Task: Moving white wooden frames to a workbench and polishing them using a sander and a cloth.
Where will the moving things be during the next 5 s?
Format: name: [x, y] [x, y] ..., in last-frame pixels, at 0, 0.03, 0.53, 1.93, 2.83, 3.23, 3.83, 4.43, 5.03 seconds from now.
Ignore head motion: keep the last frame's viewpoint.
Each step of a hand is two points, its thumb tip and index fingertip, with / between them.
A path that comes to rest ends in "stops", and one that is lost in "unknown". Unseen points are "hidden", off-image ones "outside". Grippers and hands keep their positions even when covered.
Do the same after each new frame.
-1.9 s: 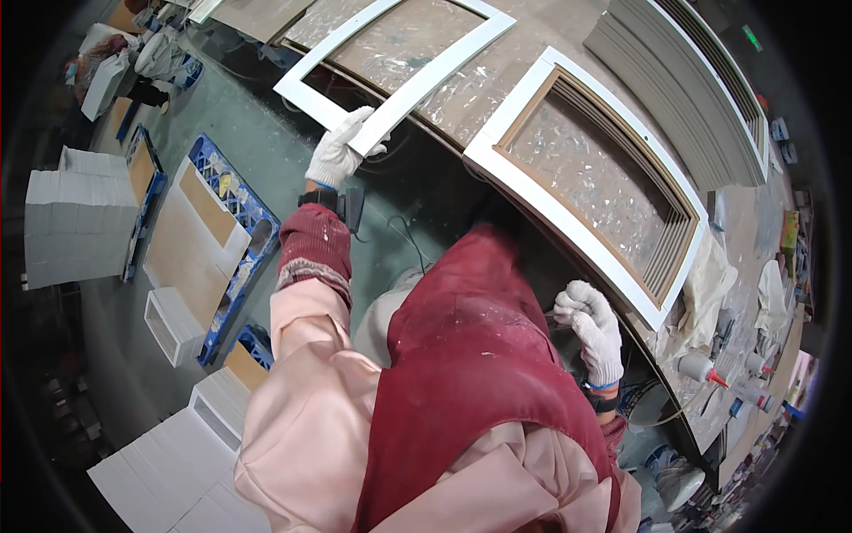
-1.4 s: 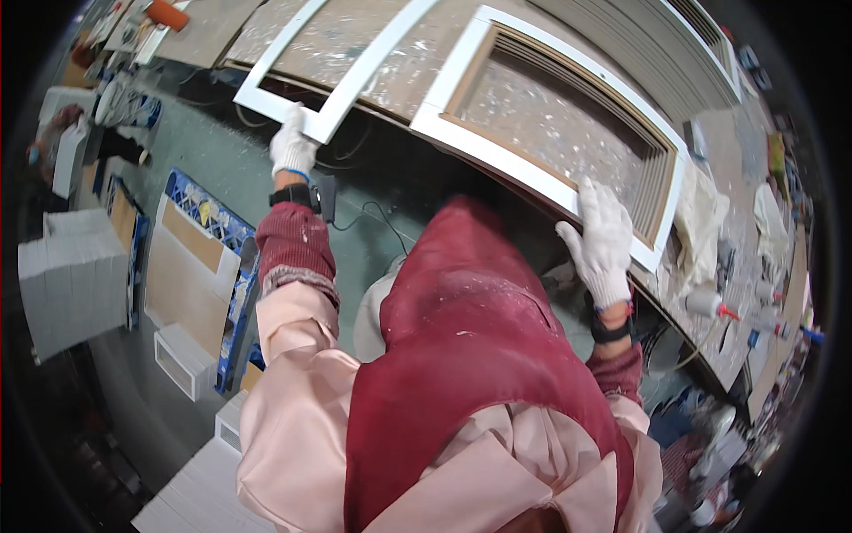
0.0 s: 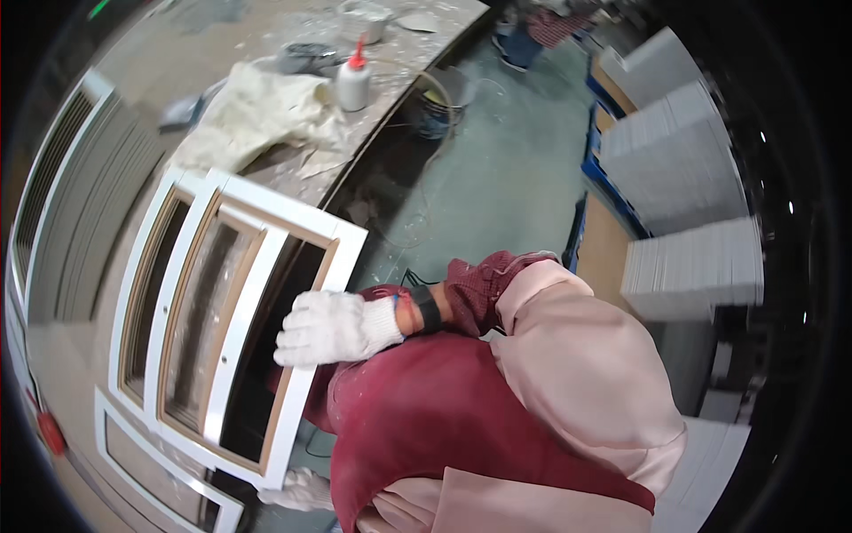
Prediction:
white wooden frame: [250, 326] [249, 318] [245, 301] [245, 308] [201, 246] [228, 344] [224, 327] [146, 462] [145, 448]
left hand: [270, 467]/[255, 455] [270, 469]/[260, 451] [267, 450]/[240, 451] [261, 464]/[262, 452] [266, 420]/[251, 378] [291, 444]/[279, 417] [304, 435]/[294, 411] [221, 504]/[207, 492] [203, 493]/[203, 481]
right hand: [309, 343]/[294, 339] [305, 346]/[291, 342] [311, 336]/[290, 330] [320, 338]/[281, 332] [261, 247]/[226, 236] [275, 337]/[280, 350] [300, 322]/[291, 321] [306, 334]/[296, 333] [305, 341]/[293, 337]

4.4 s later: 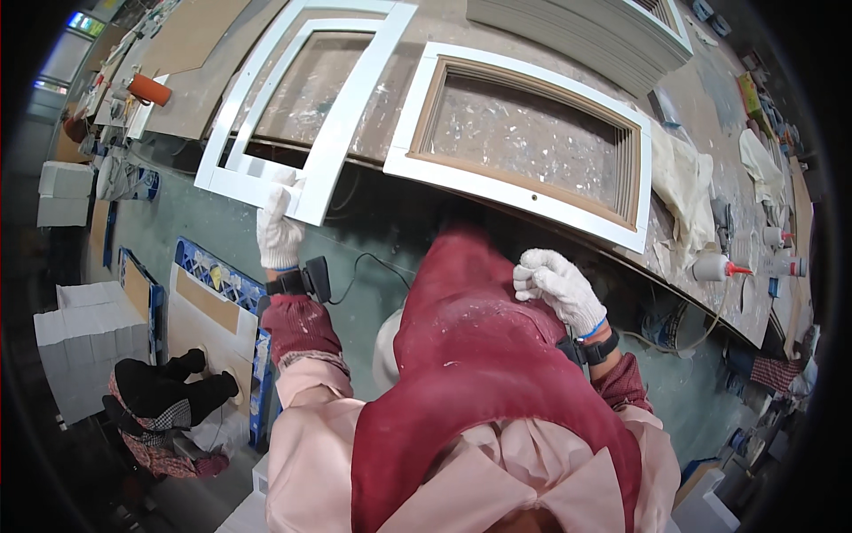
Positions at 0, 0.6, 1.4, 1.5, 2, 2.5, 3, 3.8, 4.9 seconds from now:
white wooden frame: [528, 140] [528, 140] [528, 140] [528, 140] [522, 176] [525, 179] [527, 186] [515, 180] [491, 179]
left hand: [282, 192]/[288, 174] [274, 167]/[287, 166] [296, 157]/[248, 181] [296, 158]/[247, 182] [287, 159]/[240, 182] [393, 195]/[370, 178] [389, 200]/[376, 215] [369, 199]/[371, 192] [436, 256]/[444, 239]
right hand: [540, 274]/[528, 261] [536, 274]/[526, 259] [554, 230]/[564, 183] [553, 230]/[561, 185] [540, 260]/[547, 225] [538, 265]/[548, 229] [542, 269]/[548, 242] [541, 268]/[542, 239] [546, 222]/[529, 213]

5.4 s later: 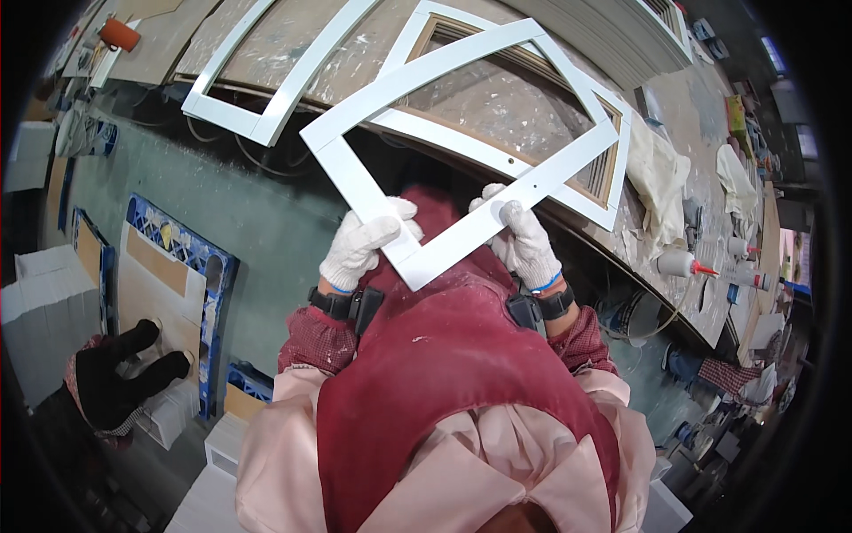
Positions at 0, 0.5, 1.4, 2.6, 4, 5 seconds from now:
white wooden frame: [463, 144] [280, 51] [278, 41] [278, 41] hidden hidden
white wooden frame: [506, 113] [506, 113] [506, 113] [496, 159] [294, 25] [294, 38]
white wooden frame: hidden hidden hidden hidden [549, 120] [527, 117]
left hand: [392, 224]/[407, 210] [220, 146]/[235, 129] [217, 118]/[220, 143] [368, 174]/[375, 170] [263, 123]/[267, 91] [561, 221]/[569, 173]
right hand: [513, 205]/[491, 193] [498, 205]/[477, 198] [521, 183]/[539, 147] [525, 250]/[530, 207] [553, 210]/[576, 173] [656, 248]/[666, 240]

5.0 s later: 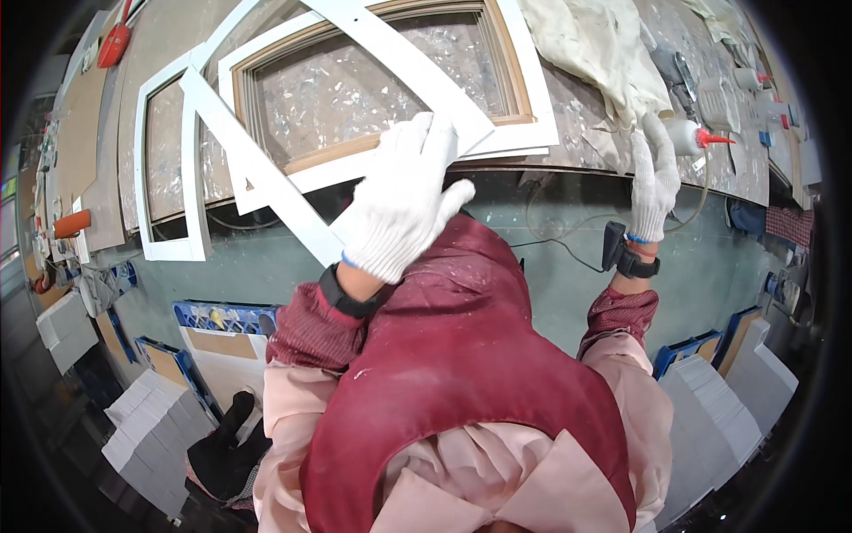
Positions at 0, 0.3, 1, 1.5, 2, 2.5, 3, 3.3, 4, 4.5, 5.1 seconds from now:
white wooden frame: [333, 120] [340, 110] [350, 102] [367, 78] [359, 91] [341, 95] [349, 108] [347, 113] [322, 124] [326, 125] [336, 120]
round gray sander: [675, 73] [675, 73] [675, 73] [675, 73] [675, 73] [679, 57] hidden [799, 211] [502, 106] [508, 97] [523, 61]
left hand: [464, 187]/[440, 128] [388, 226]/[362, 162] [381, 244]/[365, 194] [442, 237]/[429, 170] [398, 231]/[405, 183] [411, 216]/[419, 181] [442, 237]/[456, 194] [439, 206]/[473, 175] [432, 212]/[466, 182] stops
right hand: [636, 137]/[648, 118] [642, 122]/[653, 102] [687, 129]/[720, 144] [699, 131]/[744, 152] [650, 71]/[667, 34] [672, 60]/[694, 33] unknown

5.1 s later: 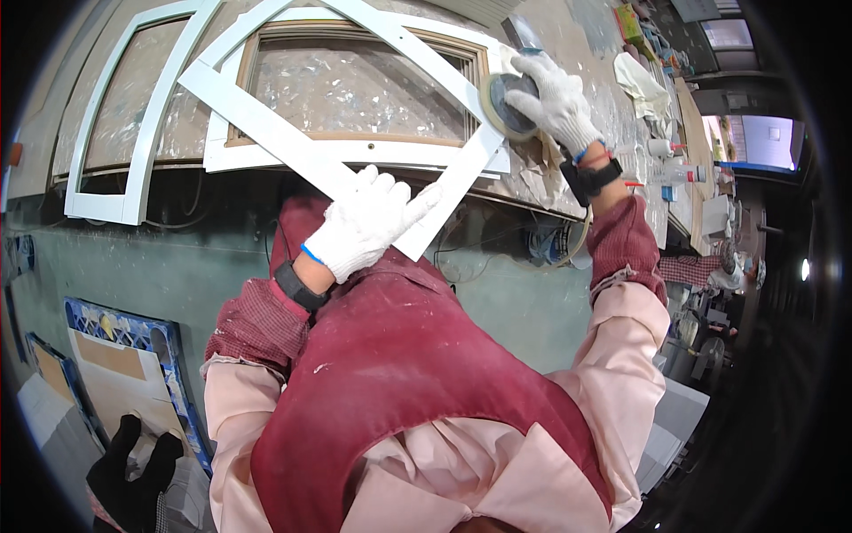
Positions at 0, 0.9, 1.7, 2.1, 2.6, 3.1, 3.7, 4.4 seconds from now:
white wooden frame: [343, 104] [338, 104] [352, 101] [353, 101] [357, 99] [362, 95] [345, 87] [344, 77]
round gray sander: [511, 101] [499, 119] [514, 115] [514, 119] [573, 96] [672, 179] [603, 174] hidden
left hand: [396, 213]/[438, 186] [395, 214]/[442, 188] [392, 212]/[434, 184] [391, 212]/[434, 186] [389, 211]/[438, 185] [368, 207]/[404, 179] [368, 202]/[381, 167] [385, 188]/[402, 147]
right hand: [514, 94]/[519, 64] [510, 125]/[509, 89] [520, 110]/[525, 79] [521, 114]/[524, 83] [576, 89]/[592, 66] [674, 176]/[693, 169] [601, 174]/[612, 161] [583, 69]/[588, 49]

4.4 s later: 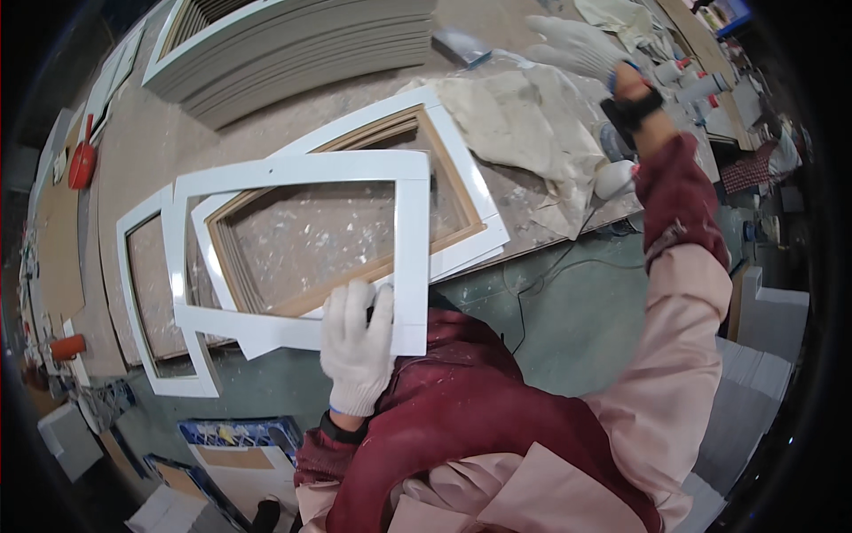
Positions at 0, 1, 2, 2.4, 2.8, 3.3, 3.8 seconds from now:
white wooden frame: [300, 247] [328, 246] [328, 249] [331, 247] [330, 248] [338, 244] [348, 242]
blue-gray sanding pad: [461, 48] [473, 180] [421, 105] [415, 110] [413, 112] [409, 99] [416, 99]
left hand: [388, 323]/[382, 287] [464, 300]/[468, 274] [460, 299]/[469, 266] [461, 305]/[472, 272] [454, 299]/[471, 266] stops
right hand: [538, 56]/[530, 26] [482, 202]/[464, 160] [431, 119]/[438, 95] [423, 128]/[430, 105] [420, 149]/[418, 122] [416, 114]/[420, 94] [419, 123]/[422, 100]

